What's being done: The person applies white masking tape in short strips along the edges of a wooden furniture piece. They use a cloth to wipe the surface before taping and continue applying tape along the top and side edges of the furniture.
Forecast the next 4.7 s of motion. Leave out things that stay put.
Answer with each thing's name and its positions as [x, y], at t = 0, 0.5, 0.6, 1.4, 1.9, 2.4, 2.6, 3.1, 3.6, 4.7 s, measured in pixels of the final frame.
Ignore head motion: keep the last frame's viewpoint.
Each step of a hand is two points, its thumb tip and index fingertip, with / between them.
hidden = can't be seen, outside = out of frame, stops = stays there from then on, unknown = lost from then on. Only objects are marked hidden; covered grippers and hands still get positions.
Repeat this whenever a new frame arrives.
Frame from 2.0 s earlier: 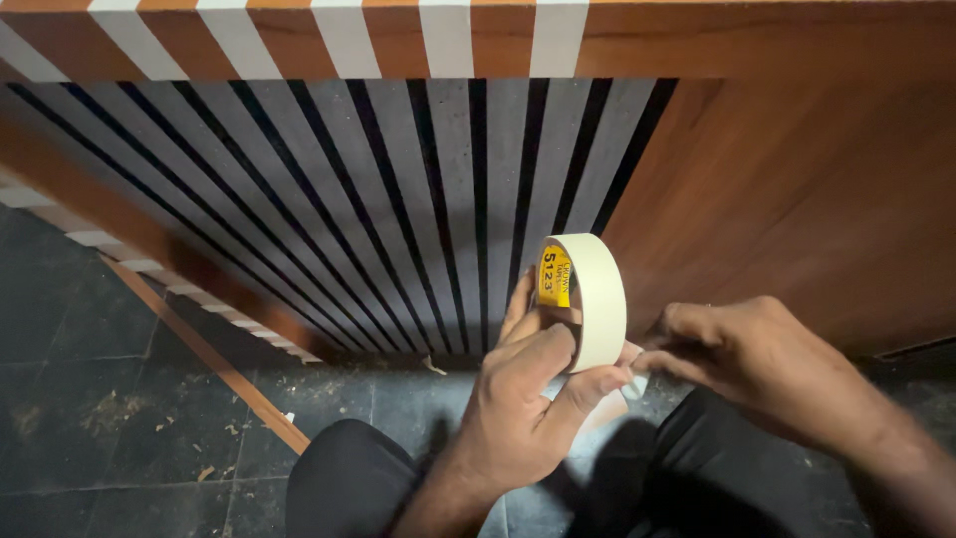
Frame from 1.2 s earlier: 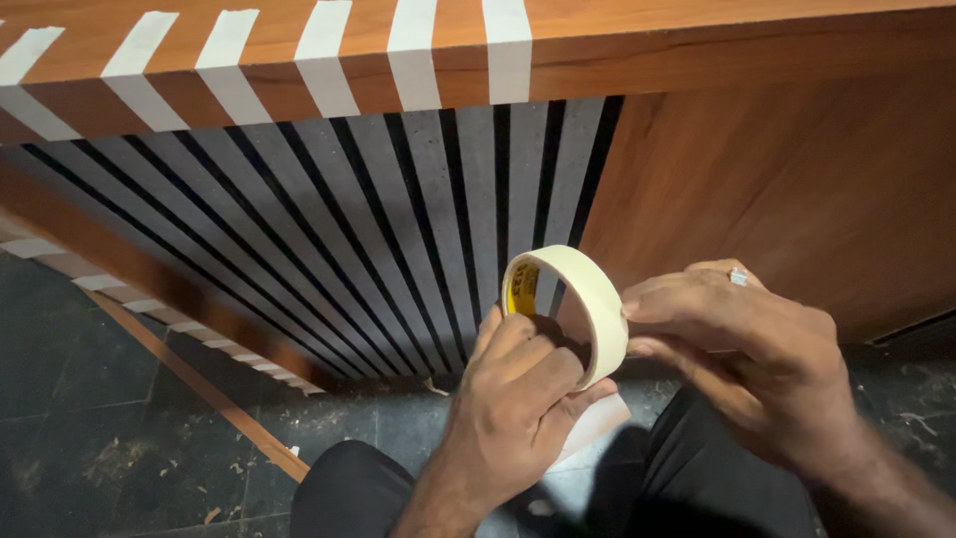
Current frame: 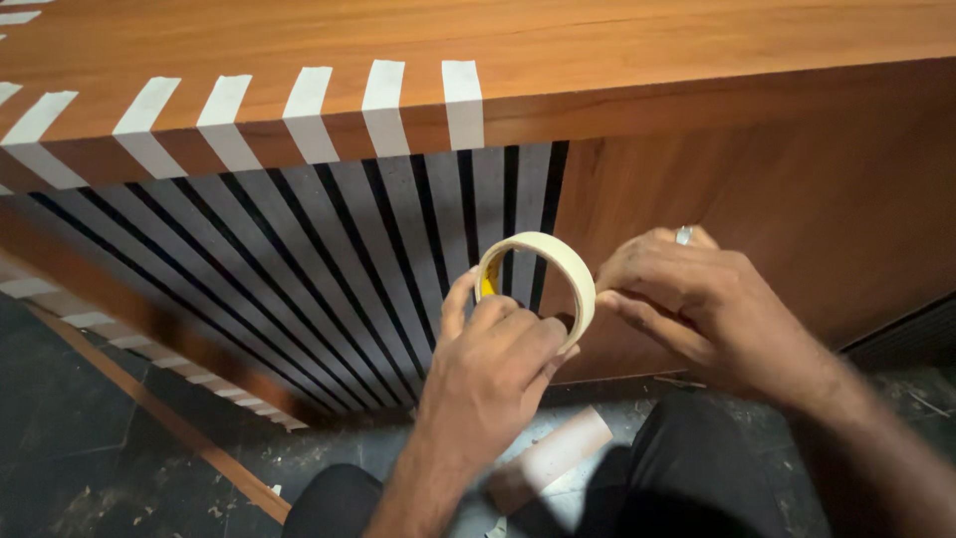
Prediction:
roll of white masking tape: [535, 294] [530, 278] [538, 280] [555, 232] [582, 183] [593, 229] [606, 231] [626, 214] [637, 253] [594, 274]
left hand: [576, 355]/[561, 342] [571, 318]/[570, 291] [580, 331]/[578, 302] [578, 244]/[575, 250] [589, 170]/[621, 182] [585, 181]/[623, 209] [591, 175]/[629, 214] [593, 170]/[610, 202] [667, 279]/[668, 265] [643, 340]/[623, 337]
right hand: [606, 310]/[603, 295] [586, 328]/[585, 254] [589, 300]/[594, 265] [609, 130]/[652, 118] [556, 44]/[568, 32] [595, 27]/[596, 10] [604, 140]/[608, 12] [635, 146]/[645, 28] [658, 184]/[630, 72] [731, 289]/[709, 267]

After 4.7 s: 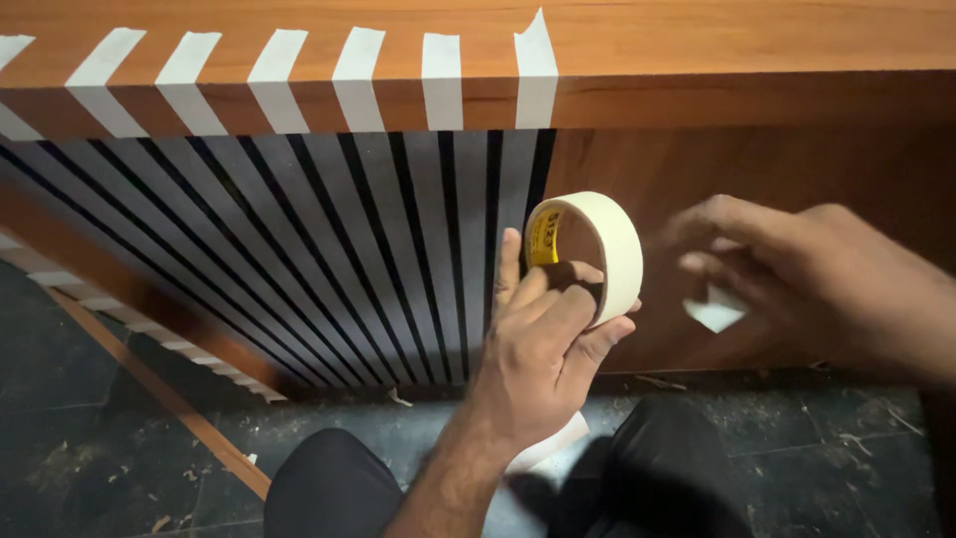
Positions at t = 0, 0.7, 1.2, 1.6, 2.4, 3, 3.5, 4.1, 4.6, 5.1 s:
roll of white masking tape: [584, 260] [589, 261] [591, 262] [582, 264] [568, 263] [569, 265] [643, 257] [645, 123] [644, 113] [639, 185]
left hand: [628, 328]/[608, 325] [600, 317]/[605, 305] [598, 314]/[604, 303] [588, 314]/[596, 301] [577, 310]/[583, 296] [598, 324]/[591, 312] [663, 304]/[644, 293] [680, 91]/[692, 108] [667, 108]/[685, 153] [631, 143]/[658, 186]
right hand: [715, 285]/[695, 262] [647, 301]/[654, 263] [650, 293]/[661, 260] [637, 292]/[651, 260] [626, 275]/[636, 265] [648, 282]/[642, 281] [693, 181]/[695, 173] outside outside [664, 101]/outside

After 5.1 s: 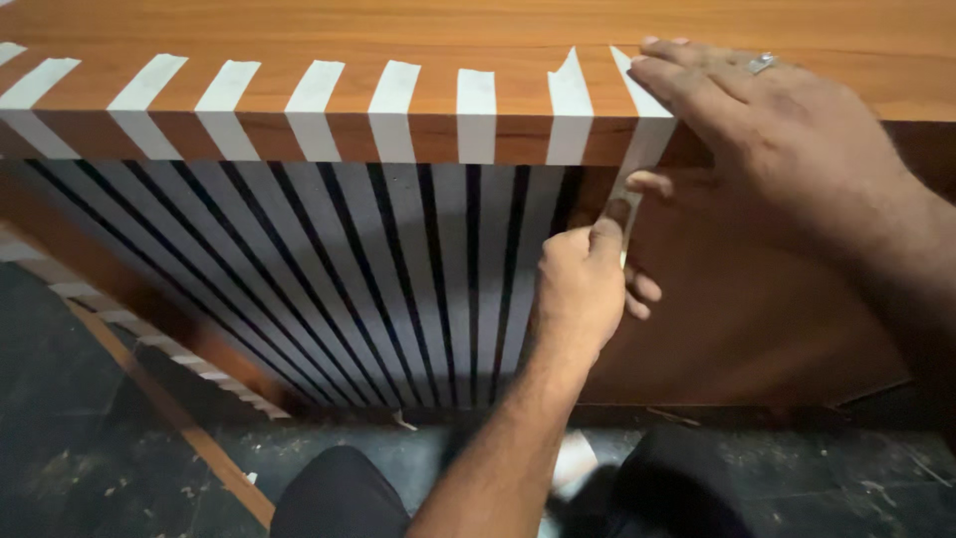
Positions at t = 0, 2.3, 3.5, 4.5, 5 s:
roll of white masking tape: [617, 250] [578, 246] [609, 282] [591, 250] [592, 227]
left hand: [610, 211]/[635, 252] [592, 237]/[617, 267] [649, 309]/[645, 281] [587, 204]/[618, 235] [577, 185]/[604, 216]
right hand: [636, 181]/[641, 61] [629, 146]/[634, 43] [657, 242]/[639, 137] [593, 96]/[606, 51] [602, 171]/[628, 70]

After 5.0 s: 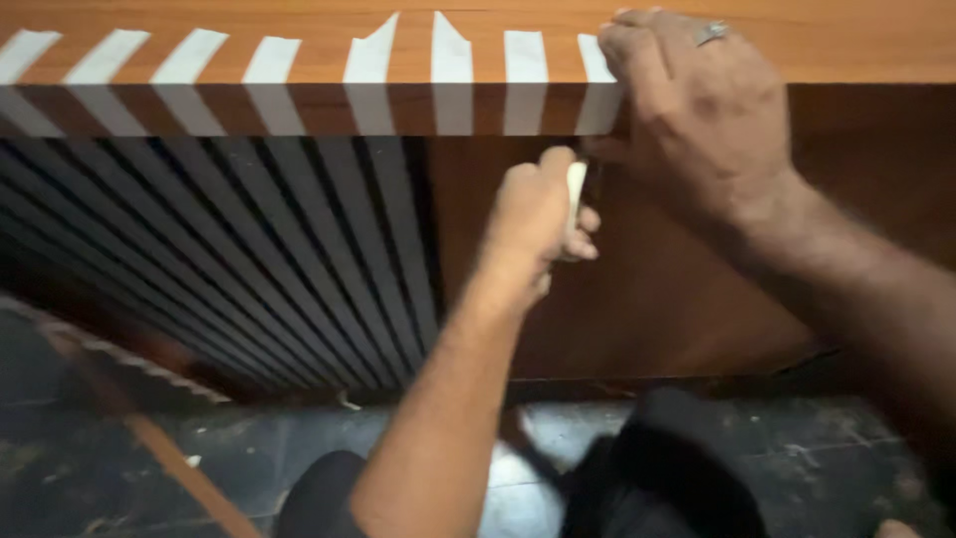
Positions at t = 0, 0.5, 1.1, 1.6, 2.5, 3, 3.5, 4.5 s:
roll of white masking tape: [580, 202] [588, 227] [632, 180] [617, 204] [623, 241] [659, 177] [625, 218] [663, 261]
left hand: [565, 159]/[592, 190] [623, 251]/[613, 218] [661, 141]/[673, 192] [622, 161]/[648, 197] [668, 258]/[662, 247] [694, 148]/[697, 199] [623, 174]/[657, 207] [697, 300]/[695, 250]
right hand: [591, 141]/[619, 34] [638, 170]/[624, 71] outside [647, 14]/outside [680, 157]/[693, 21] [679, 24]/[702, 11] [677, 100]/[689, 7] [722, 211]/[721, 120]

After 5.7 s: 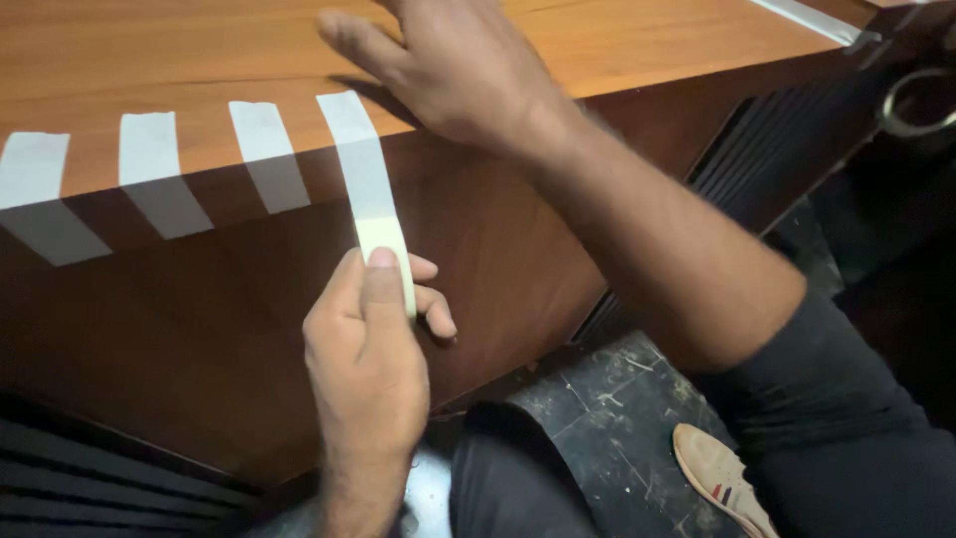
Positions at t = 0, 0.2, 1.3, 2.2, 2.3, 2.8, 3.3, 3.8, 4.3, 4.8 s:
roll of white masking tape: [385, 272] [401, 294] [504, 295] [454, 260] [430, 236] [361, 259] [385, 234] [395, 249] [417, 230] [403, 219]
left hand: [390, 256]/[431, 279] [393, 261]/[434, 283] [465, 257]/[485, 279] [494, 272]/[501, 298] [446, 225]/[478, 254] [337, 227]/[394, 254] [355, 214]/[397, 257] [442, 275]/[436, 250] [470, 276]/[463, 297] [414, 195]/[447, 220]
right hand: [332, 55]/[352, 5] [351, 175]/[337, 67] [445, 200]/[416, 102] [481, 132]/[518, 111] [393, 69]/[416, 57] [283, 65]/outside [364, 200]/[297, 79] [429, 226]/[363, 123] [409, 154]/[410, 145] [342, 34]/outside

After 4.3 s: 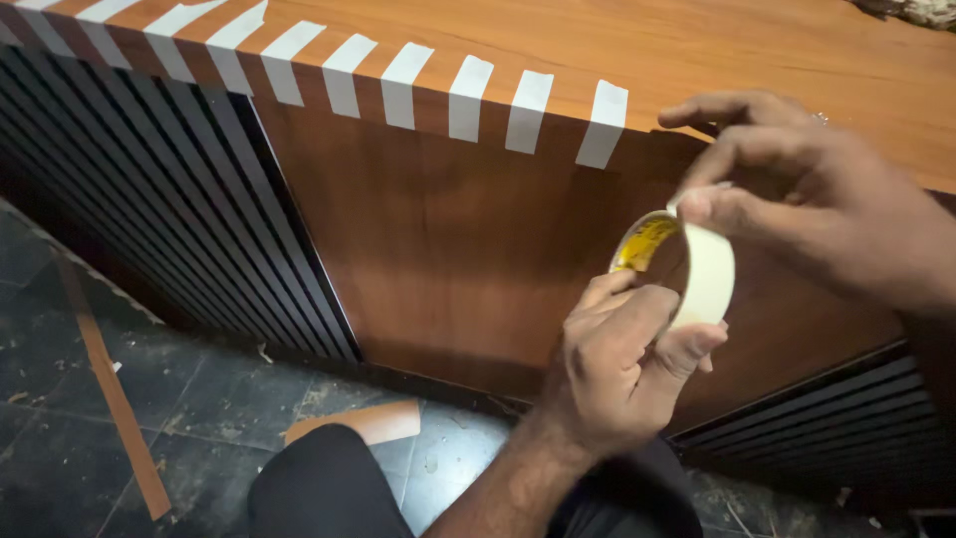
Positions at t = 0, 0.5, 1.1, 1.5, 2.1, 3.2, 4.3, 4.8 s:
roll of white masking tape: [672, 276] [660, 263] [640, 292] [665, 357] [728, 238] [697, 253] [768, 215] [708, 263]
left hand: [723, 334]/[691, 349] [688, 248]/[694, 281] [634, 253]/[650, 301] [657, 322]/[673, 344] [760, 208]/[756, 264] [686, 207]/[706, 247] [807, 203]/[810, 254] [719, 228]/[729, 282]
right hand: [691, 216]/[690, 209] [670, 106]/[711, 75] [665, 235]/[704, 109] [700, 145]/[698, 102] [812, 92]/[852, 86] [738, 196]/[809, 87] [800, 51]/[828, 41] [744, 195]/[827, 50]

